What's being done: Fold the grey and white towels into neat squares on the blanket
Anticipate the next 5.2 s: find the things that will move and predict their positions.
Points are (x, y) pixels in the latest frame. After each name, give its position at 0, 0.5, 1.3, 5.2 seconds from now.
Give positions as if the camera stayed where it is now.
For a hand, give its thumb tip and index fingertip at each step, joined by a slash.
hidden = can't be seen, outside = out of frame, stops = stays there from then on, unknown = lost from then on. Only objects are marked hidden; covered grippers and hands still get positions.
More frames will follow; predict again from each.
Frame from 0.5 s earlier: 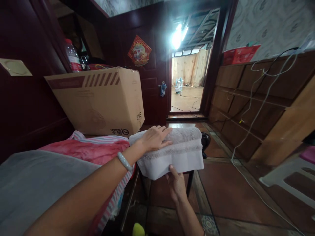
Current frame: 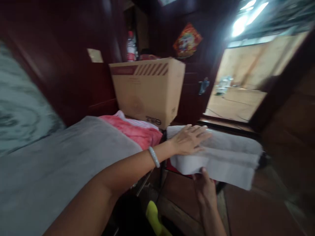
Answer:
folded white towel with woven band: (217, 155) (192, 154) stops
large grey towel: (54, 170) (54, 170) (40, 211) (40, 214)
left hand: (205, 149)/(210, 134) (135, 178)/(139, 161) unknown

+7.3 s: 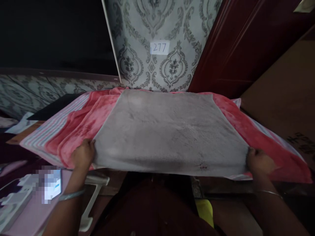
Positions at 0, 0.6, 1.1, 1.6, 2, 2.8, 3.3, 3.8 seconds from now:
left hand: (93, 142)/(89, 144) (153, 129)/(153, 119) (128, 122)/(126, 116) (130, 118)/(128, 114) (149, 120)/(148, 113) (148, 120)/(147, 114) (155, 105)/(155, 101) (130, 97)/(127, 94)
right hand: (251, 148)/(253, 152) (185, 128)/(186, 121) (204, 131)/(205, 126) (212, 128)/(216, 124) (188, 118)/(187, 114) (201, 109)/(202, 106) (186, 107)/(185, 104) (202, 105)/(206, 103)

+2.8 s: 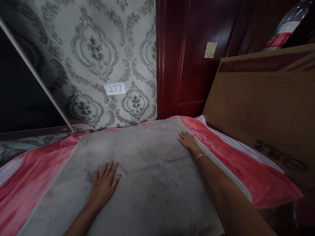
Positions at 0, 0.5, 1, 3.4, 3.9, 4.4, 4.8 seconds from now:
large grey towel: (143, 170) (143, 170) (143, 170) (129, 218) (122, 207) stops
left hand: (118, 175)/(117, 164) (127, 147)/(127, 141) (95, 144)/(91, 141) outside (81, 198)/(77, 183) (75, 197)/(70, 184) (78, 196)/(76, 182)
right hand: (177, 138)/(178, 134) (162, 139)/(161, 134) (177, 131)/(180, 128) unknown

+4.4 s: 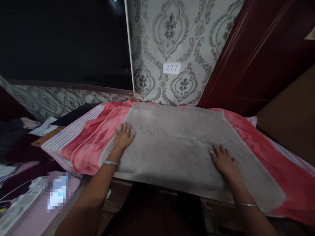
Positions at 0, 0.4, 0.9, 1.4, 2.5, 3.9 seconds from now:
left hand: (134, 133)/(130, 125) (135, 133)/(133, 126) (135, 131)/(133, 125) (133, 130)/(127, 125) (120, 121)/(118, 121) (127, 135)/(125, 129)
right hand: (210, 149)/(212, 145) (158, 136)/(159, 128) (210, 141)/(213, 136) (237, 151)/(243, 149) (236, 150)/(241, 148) (239, 164)/(240, 156)

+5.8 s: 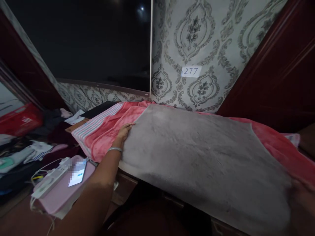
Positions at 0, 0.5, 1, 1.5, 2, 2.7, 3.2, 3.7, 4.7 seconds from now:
large grey towel: (192, 152) (191, 148) (187, 147) (186, 146) (182, 145) stops
left hand: (134, 126)/(135, 125) (133, 126)/(134, 124) (135, 126)/(136, 124) (132, 124)/(133, 123) (133, 123)/(133, 123) (133, 124)/(134, 125) (157, 134)/(158, 130) (156, 133)/(156, 132) (179, 140)/(179, 136)

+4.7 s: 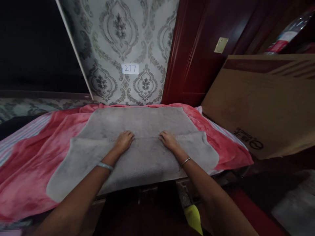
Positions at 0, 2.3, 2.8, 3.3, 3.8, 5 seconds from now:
large grey towel: (142, 140) (143, 146) (143, 145) (145, 144) (143, 144) (147, 162)
left hand: (137, 138)/(136, 134) (78, 145)/(85, 143) (78, 147)/(83, 145) (78, 147)/(83, 144) (72, 145)/(77, 144) outside

